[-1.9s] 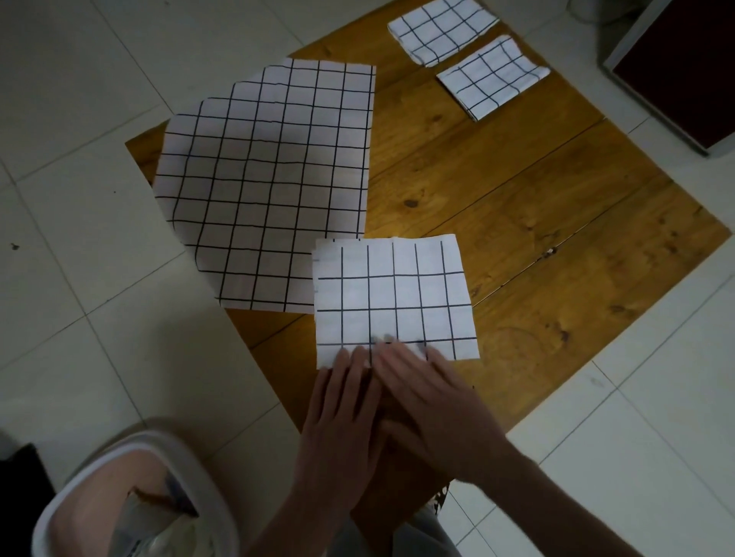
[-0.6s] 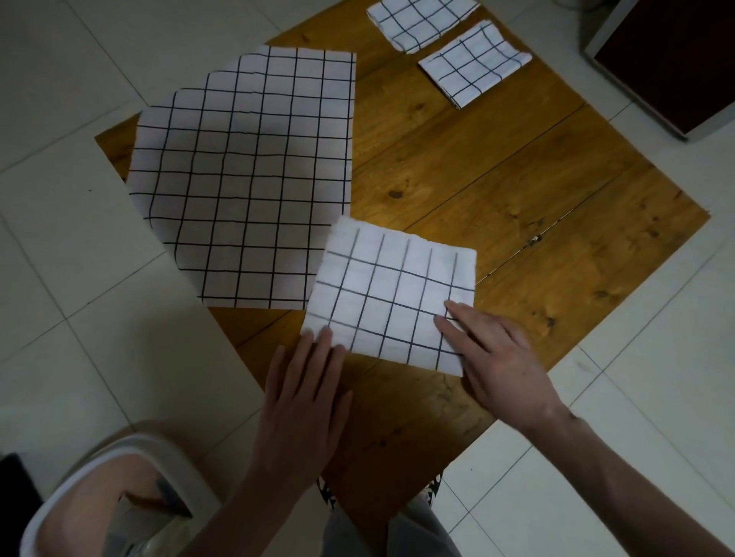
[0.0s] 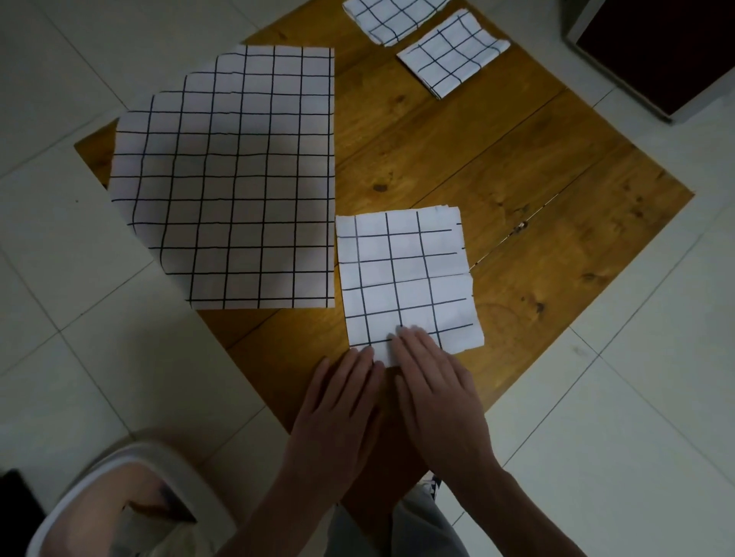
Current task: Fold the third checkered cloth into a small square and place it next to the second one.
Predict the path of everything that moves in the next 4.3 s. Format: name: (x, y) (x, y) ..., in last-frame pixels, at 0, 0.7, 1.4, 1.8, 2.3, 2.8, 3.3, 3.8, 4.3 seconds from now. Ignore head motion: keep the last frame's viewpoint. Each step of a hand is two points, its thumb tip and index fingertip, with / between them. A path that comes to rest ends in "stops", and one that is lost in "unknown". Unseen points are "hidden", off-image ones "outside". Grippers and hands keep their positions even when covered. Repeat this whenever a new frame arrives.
white checkered cloth: (408, 283) (407, 285) (407, 281) (412, 285) (418, 311) (424, 320) (425, 300) (426, 295) (428, 294)
left hand: (379, 404)/(373, 363) (380, 410)/(373, 362) (375, 374)/(395, 343) (388, 371)/(394, 333) (373, 382)/(385, 358) (355, 377)/(371, 348) (372, 338)/(365, 337) (366, 313)/(361, 316) (370, 304)/(365, 313)
right hand: (404, 375)/(399, 338) (449, 394)/(464, 340) (459, 356)/(453, 326) (458, 350)/(446, 334) (467, 375)/(458, 325) (474, 371)/(461, 348) (481, 327)/(482, 329) (485, 290)/(481, 295) (482, 292)/(494, 288)

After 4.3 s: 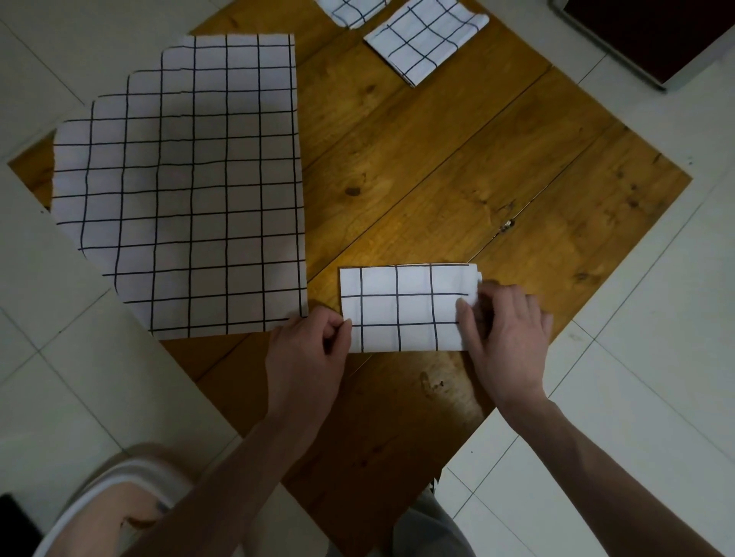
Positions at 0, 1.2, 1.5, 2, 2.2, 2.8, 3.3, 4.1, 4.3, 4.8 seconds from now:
white checkered cloth: (410, 308) (414, 307) (413, 308) (413, 309) (413, 308) (414, 305) (411, 307) (405, 320) (397, 325) (397, 320)
left hand: (347, 324)/(342, 333) (390, 401)/(372, 347) (395, 406)/(373, 348) (393, 403)/(365, 346) (392, 385)/(368, 338) (393, 316)/(381, 271) (391, 318)/(374, 271) (378, 325)/(330, 304) (378, 326)/(325, 326) (353, 323)/(353, 314)
right hand: (468, 302)/(480, 295) (395, 398)/(407, 340) (435, 397)/(458, 337) (443, 388)/(462, 334) (445, 381)/(461, 334) (397, 308)/(400, 267) (424, 305)/(449, 258) (412, 314)/(434, 278) (418, 312)/(428, 310) (422, 321)/(416, 306)

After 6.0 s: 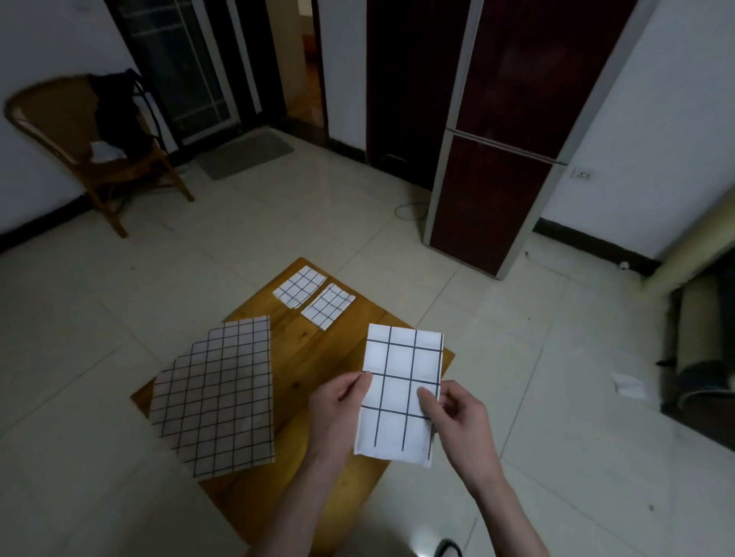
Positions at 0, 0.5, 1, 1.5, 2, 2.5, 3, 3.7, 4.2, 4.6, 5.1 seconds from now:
white checkered cloth: (400, 392) (520, 332) (520, 263) (500, 197) (475, 161) (447, 142) (391, 154) (336, 184) (329, 215) (348, 258) (355, 302)
left hand: (367, 375)/(376, 378) (489, 318)/(492, 313) (492, 253)/(493, 247) (473, 190)/(473, 187) (456, 159)/(456, 155) (434, 142)/(435, 140) (381, 160)/(384, 161) (335, 194)/(335, 193) (339, 224)/(333, 226) (362, 268)/(355, 268) (367, 312)/(362, 313)
right hand: (423, 391)/(427, 409) (546, 324)/(549, 333) (542, 249)/(545, 259) (519, 181)/(518, 190) (486, 151)/(488, 153) (451, 133)/(453, 135) (388, 144)/(392, 145) (327, 176)/(331, 176) (318, 213)/(319, 212) (334, 254)/(335, 254) (344, 296)/(342, 298)

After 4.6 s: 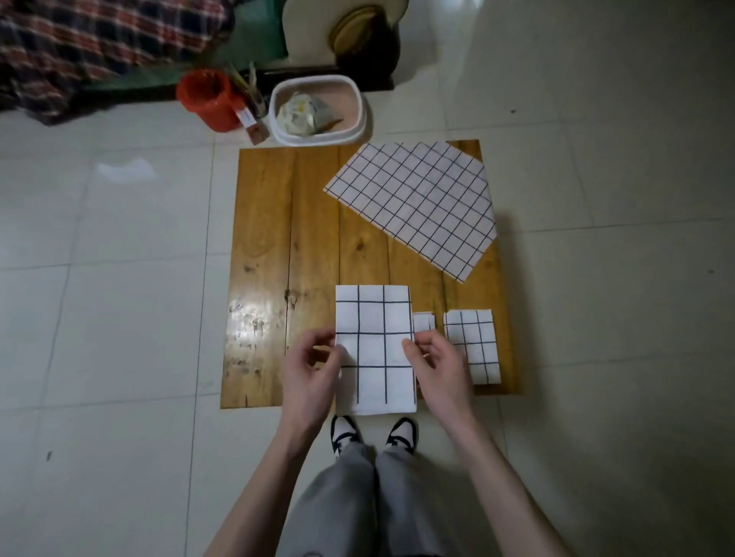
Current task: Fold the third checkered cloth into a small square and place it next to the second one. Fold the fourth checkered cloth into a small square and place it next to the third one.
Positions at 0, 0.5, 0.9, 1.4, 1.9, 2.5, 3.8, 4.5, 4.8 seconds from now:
white checkered cloth: (374, 349) (360, 351) (350, 353) stops
left hand: (339, 350)/(344, 335) (333, 348)/(335, 339) (323, 353)/(325, 345) (317, 354)/(316, 344) (310, 354)/(309, 341) (452, 338)/(435, 285) outside outside outside
right hand: (404, 343)/(405, 345) (380, 348)/(382, 346) (368, 354)/(371, 345) (364, 354)/(371, 340) (370, 357)/(381, 334) (557, 376)/(587, 323) outside outside outside

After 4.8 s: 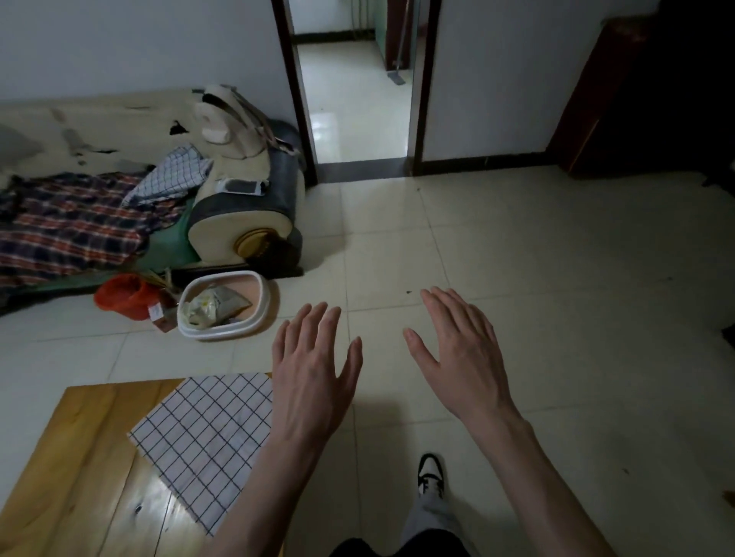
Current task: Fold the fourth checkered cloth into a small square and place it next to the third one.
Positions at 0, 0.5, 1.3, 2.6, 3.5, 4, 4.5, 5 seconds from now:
pale checkered cloth: (210, 442) (210, 442) (210, 442) (210, 442) (210, 442) (225, 434) (232, 427) (218, 431)
left hand: (353, 342)/(331, 310) (354, 256)/(326, 242) (229, 218)/(200, 220) (117, 342)/(91, 368) (214, 425)/(205, 442) (246, 436)/(232, 454) (252, 440)/(246, 446) (244, 457)/(242, 458)
right hand: (411, 328)/(428, 292) (396, 232)/(396, 207) (259, 192)/(252, 170) (104, 309)/(64, 315) (195, 397)/(173, 413) (216, 410)/(198, 428) (215, 406)/(212, 419) (196, 406)/(193, 414)

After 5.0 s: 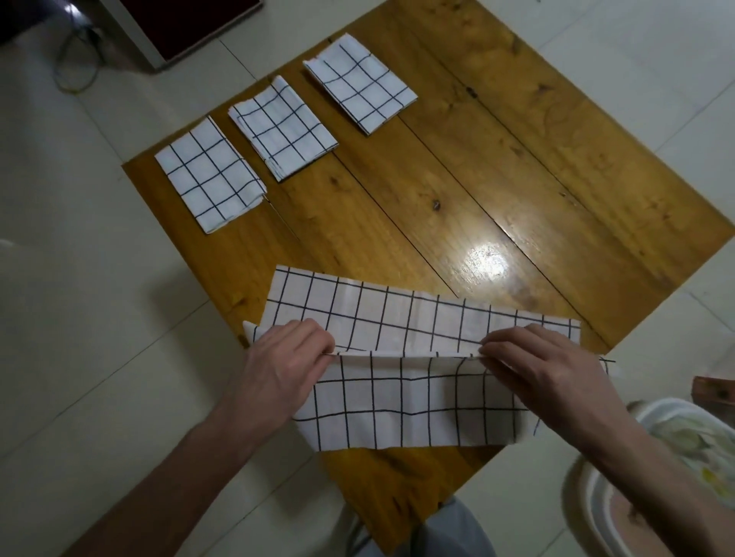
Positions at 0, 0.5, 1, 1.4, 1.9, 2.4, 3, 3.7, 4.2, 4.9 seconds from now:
pale checkered cloth: (413, 358) (413, 291) (431, 270) (430, 294) (426, 293) stops
left hand: (328, 357)/(327, 355) (292, 274)/(292, 268) (302, 324)/(306, 318) (298, 363)/(321, 344) (325, 372)/(306, 332) (336, 382)/(323, 342) (314, 384)/(293, 342) (388, 385)/(379, 338) (398, 388)/(379, 340) (444, 383)/(430, 334)
right hand: (491, 364)/(483, 349) (547, 274)/(531, 252) (530, 325)/(524, 309) (521, 349)/(515, 333) (458, 370)/(463, 329) (319, 397)/(332, 341) (366, 398)/(380, 338) (396, 383)/(398, 336) (459, 383)/(467, 332) (537, 365)/(559, 322)

